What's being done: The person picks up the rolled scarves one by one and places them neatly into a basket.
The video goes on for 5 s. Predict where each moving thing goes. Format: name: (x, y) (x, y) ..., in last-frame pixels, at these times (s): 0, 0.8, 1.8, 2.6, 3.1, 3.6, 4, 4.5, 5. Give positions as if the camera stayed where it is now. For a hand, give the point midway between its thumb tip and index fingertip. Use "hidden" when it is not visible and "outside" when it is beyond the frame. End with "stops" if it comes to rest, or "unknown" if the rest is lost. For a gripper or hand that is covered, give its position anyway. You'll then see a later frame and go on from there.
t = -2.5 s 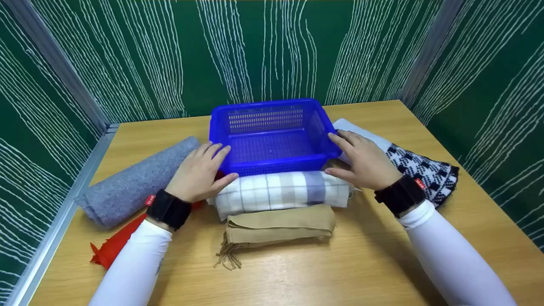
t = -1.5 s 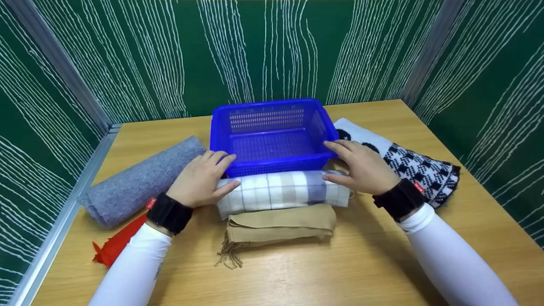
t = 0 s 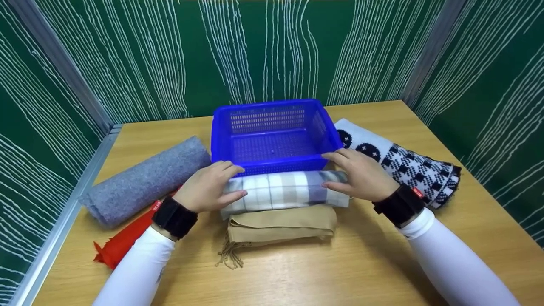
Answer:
left hand: (256, 181) (258, 193) (265, 203) (267, 212) (269, 217) (269, 224) (269, 227) stops
right hand: (333, 170) (330, 183) (326, 195) (323, 206) (321, 211) (318, 215) (318, 220) stops

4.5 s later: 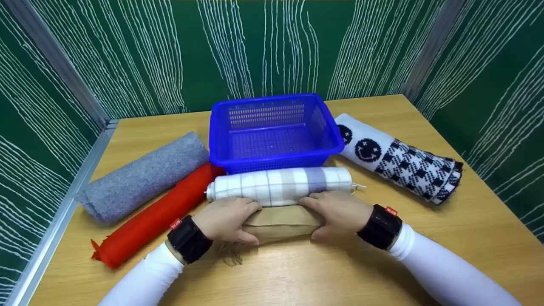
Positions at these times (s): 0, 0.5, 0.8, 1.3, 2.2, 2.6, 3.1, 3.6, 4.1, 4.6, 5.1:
tan rolled scarf with fringe: (281, 223) (281, 223) (281, 223) (282, 223) (282, 220) (282, 218) (283, 214) (283, 210) (284, 205) (284, 197) (284, 193)
left hand: (270, 226) (269, 226) (267, 223) (264, 225) (265, 222) (263, 220) (264, 216) (261, 213) (261, 208) (261, 203) (262, 195)
right hand: (316, 219) (316, 217) (316, 217) (319, 218) (319, 216) (319, 212) (320, 208) (320, 207) (319, 203) (320, 198) (321, 191)

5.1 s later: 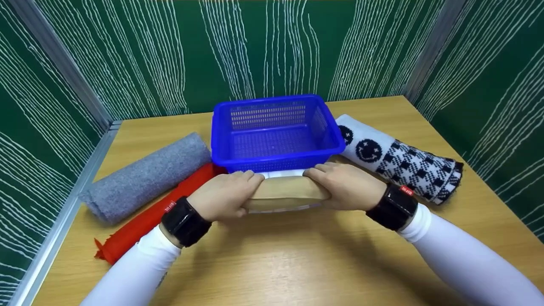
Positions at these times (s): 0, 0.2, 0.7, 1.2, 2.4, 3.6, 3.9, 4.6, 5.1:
tan rolled scarf with fringe: (286, 193) (286, 191) (286, 187) (286, 183) (288, 173) (285, 166) (285, 163) (283, 160) (282, 155)
left hand: (263, 195) (263, 193) (263, 190) (264, 185) (267, 177) (266, 166) (266, 165) (263, 161) (263, 157)
right hand: (321, 191) (321, 189) (324, 184) (325, 179) (323, 171) (321, 162) (323, 160) (320, 155) (319, 152)

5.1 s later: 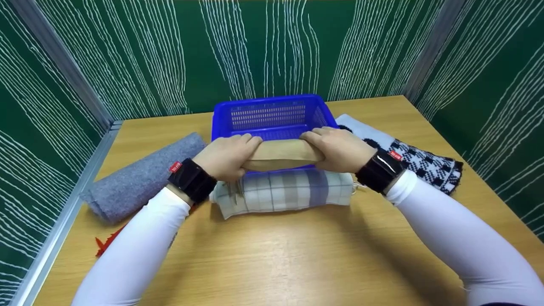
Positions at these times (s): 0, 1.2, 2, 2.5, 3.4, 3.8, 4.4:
tan rolled scarf with fringe: (282, 155) (282, 148) (281, 143) (279, 142) (279, 139) stops
left hand: (263, 156) (265, 149) (263, 145) (263, 144) stops
right hand: (319, 151) (320, 145) (318, 139) (316, 137) stops

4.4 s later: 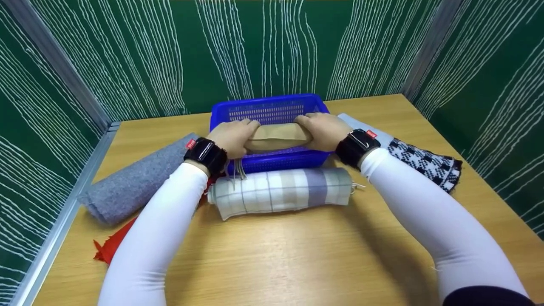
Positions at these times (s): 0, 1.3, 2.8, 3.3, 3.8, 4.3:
tan rolled scarf with fringe: (277, 137) (277, 141) (275, 147) stops
left hand: (262, 140) (263, 144) (263, 149) stops
right hand: (310, 136) (315, 139) (315, 143) (313, 144) stops

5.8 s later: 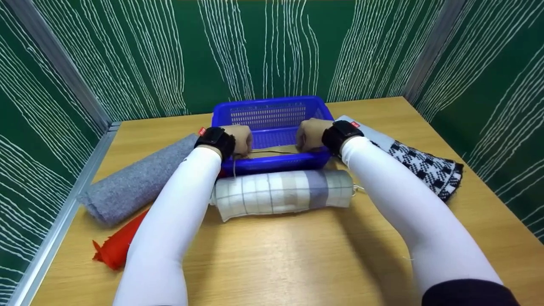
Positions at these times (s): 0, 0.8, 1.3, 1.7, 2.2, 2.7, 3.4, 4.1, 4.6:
left hand: (256, 153) (256, 146) (261, 144) (265, 142) (266, 141) (266, 143) (265, 149) (264, 155) (264, 161)

